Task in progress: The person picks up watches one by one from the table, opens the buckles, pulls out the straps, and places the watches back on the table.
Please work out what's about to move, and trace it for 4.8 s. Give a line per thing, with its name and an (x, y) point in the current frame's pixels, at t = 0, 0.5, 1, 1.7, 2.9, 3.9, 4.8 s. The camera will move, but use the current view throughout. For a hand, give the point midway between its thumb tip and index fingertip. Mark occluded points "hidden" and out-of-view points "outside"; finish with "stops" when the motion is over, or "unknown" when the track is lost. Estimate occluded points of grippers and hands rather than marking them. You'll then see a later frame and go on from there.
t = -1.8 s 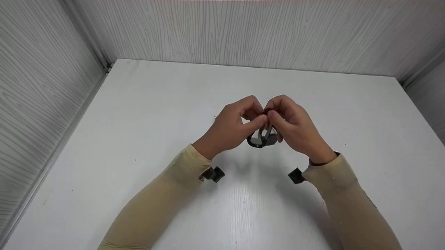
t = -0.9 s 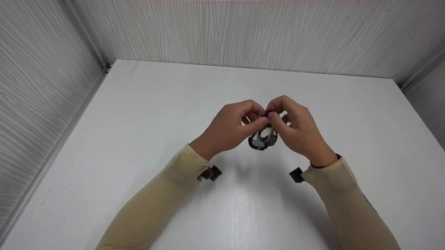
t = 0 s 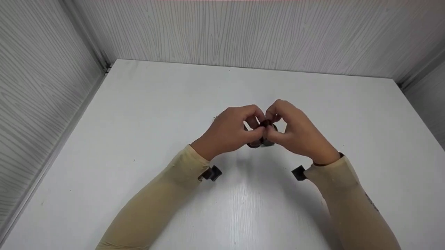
right hand: (265, 123) (262, 118) (266, 111) (258, 118) (259, 117) (257, 119) (262, 115)

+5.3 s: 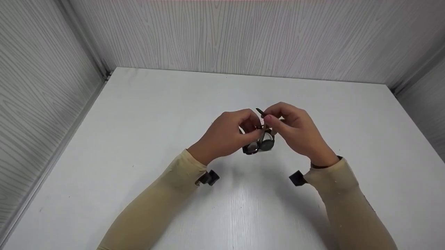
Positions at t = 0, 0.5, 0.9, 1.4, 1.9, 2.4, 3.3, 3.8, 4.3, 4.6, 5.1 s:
black watch with thin strap: (252, 147) (253, 147) (253, 143) (253, 143) (253, 150) (256, 145) (257, 140) (256, 139) (256, 138) (256, 136) (256, 131)
left hand: (257, 128) (261, 126) (260, 123) (259, 125) (256, 129) (252, 116) (257, 113) (255, 112) (250, 108) (247, 106) (243, 108)
right hand: (260, 116) (260, 117) (263, 113) (262, 115) (259, 117) (257, 116) (259, 115) (259, 115) (260, 115) (262, 113) (263, 107)

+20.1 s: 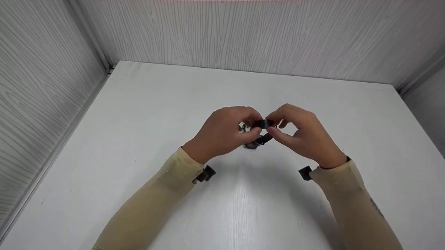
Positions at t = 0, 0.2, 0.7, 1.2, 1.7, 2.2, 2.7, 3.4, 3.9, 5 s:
black round watch with wide strap: (264, 140) (264, 141) (265, 142) (263, 145) (263, 145) (263, 144) (262, 142) (265, 144) (264, 146) (261, 148)
left hand: (257, 124) (258, 126) (260, 126) (260, 130) (261, 130) (261, 129) (261, 127) (270, 124) (268, 127) (265, 131)
right hand: (265, 123) (266, 126) (269, 125) (268, 122) (265, 127) (268, 123) (275, 117) (276, 118) (272, 119) (271, 124)

